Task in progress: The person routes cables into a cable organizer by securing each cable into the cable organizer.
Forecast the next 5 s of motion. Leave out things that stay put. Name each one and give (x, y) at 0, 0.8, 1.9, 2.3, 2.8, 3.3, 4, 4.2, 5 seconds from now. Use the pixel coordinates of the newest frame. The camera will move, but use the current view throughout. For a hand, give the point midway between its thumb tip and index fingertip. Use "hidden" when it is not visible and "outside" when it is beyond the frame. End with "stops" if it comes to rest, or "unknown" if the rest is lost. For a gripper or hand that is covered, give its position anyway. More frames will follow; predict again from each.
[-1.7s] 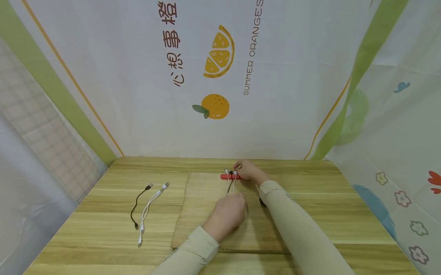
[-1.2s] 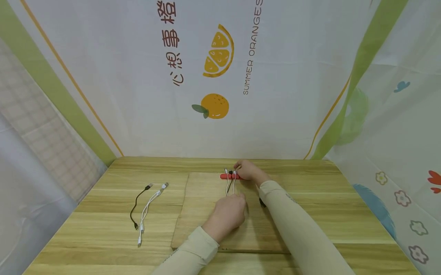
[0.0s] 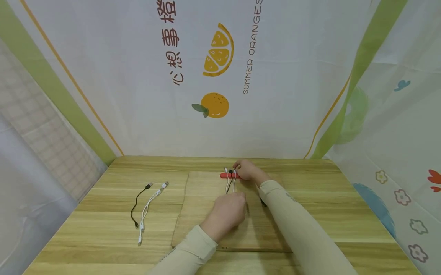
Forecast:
white USB cable: (143, 215) (143, 215) (157, 194) (159, 196) (172, 192) (178, 190) (203, 189) (211, 187) (229, 184)
left hand: (237, 207) (186, 195) (147, 202) (151, 203) (167, 196) (172, 195) (196, 198) (201, 200) (222, 201)
right hand: (232, 170) (213, 171) (183, 198) (176, 197) (172, 189) (177, 183) (197, 172) (204, 170) (224, 164)

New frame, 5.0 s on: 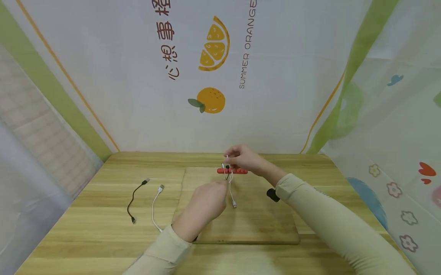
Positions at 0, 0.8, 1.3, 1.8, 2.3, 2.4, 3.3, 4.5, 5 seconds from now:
white USB cable: (225, 178) (243, 183) (239, 184) (236, 183) stops
left hand: (219, 195) (238, 200) (233, 203) (231, 201) stops
right hand: (221, 159) (231, 162) stops

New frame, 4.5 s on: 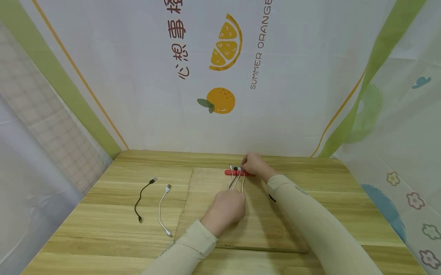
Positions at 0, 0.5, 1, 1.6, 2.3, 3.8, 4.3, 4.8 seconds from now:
white USB cable: (243, 187) (242, 188) (245, 190) (245, 212) stops
white USB cable: (160, 209) (160, 209) (160, 209) (160, 209) (162, 200) (162, 203) (170, 199) (183, 192)
left hand: (236, 207) (236, 206) (234, 206) (219, 208) (160, 212) (156, 217) (164, 206) (178, 193)
right hand: (238, 167) (239, 166) (239, 164) (226, 164) (195, 185) (180, 206) (168, 194) (176, 184)

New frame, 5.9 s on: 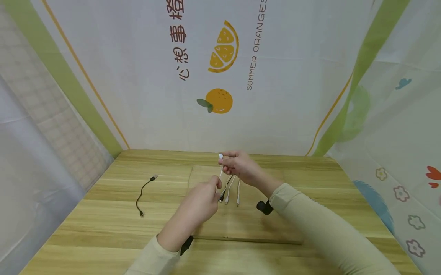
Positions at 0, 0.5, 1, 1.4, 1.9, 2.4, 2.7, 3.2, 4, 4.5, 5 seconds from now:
white USB cable: (220, 179) (241, 184) (248, 183) (248, 183) (248, 183) (247, 183) (246, 182) (245, 184) stops
left hand: (217, 193) (235, 194) (241, 197) stops
right hand: (216, 157) (238, 155) (242, 157) (240, 157) (241, 159) (243, 163) (242, 165) stops

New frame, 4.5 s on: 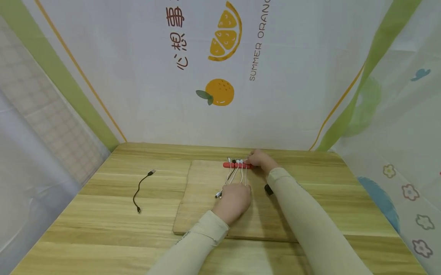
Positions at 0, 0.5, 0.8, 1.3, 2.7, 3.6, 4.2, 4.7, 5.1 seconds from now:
black USB cable: (138, 190) (138, 190) (138, 190) (138, 190) (138, 190) (138, 186) (137, 190) (145, 181) (151, 173)
left hand: (243, 194) (243, 195) (243, 195) (243, 195) (241, 196) (133, 189) (130, 197) unknown
right hand: (245, 162) (242, 161) (242, 161) (242, 160) (242, 161) (225, 162) (193, 191) (187, 200) (185, 198)

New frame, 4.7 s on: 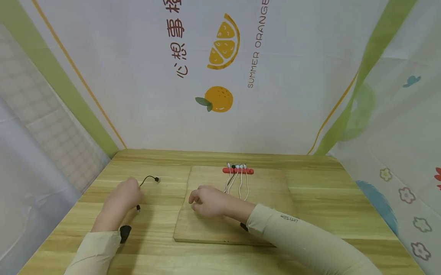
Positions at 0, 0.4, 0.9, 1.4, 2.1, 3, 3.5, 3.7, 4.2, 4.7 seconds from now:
black USB cable: (145, 188) (152, 180) (170, 180) (188, 182) (212, 183) (246, 186) (249, 186) (253, 185) (253, 179) (250, 178)
right hand: (188, 206) (185, 204) (191, 182) (200, 180) (220, 161) (233, 161) (242, 161) stops

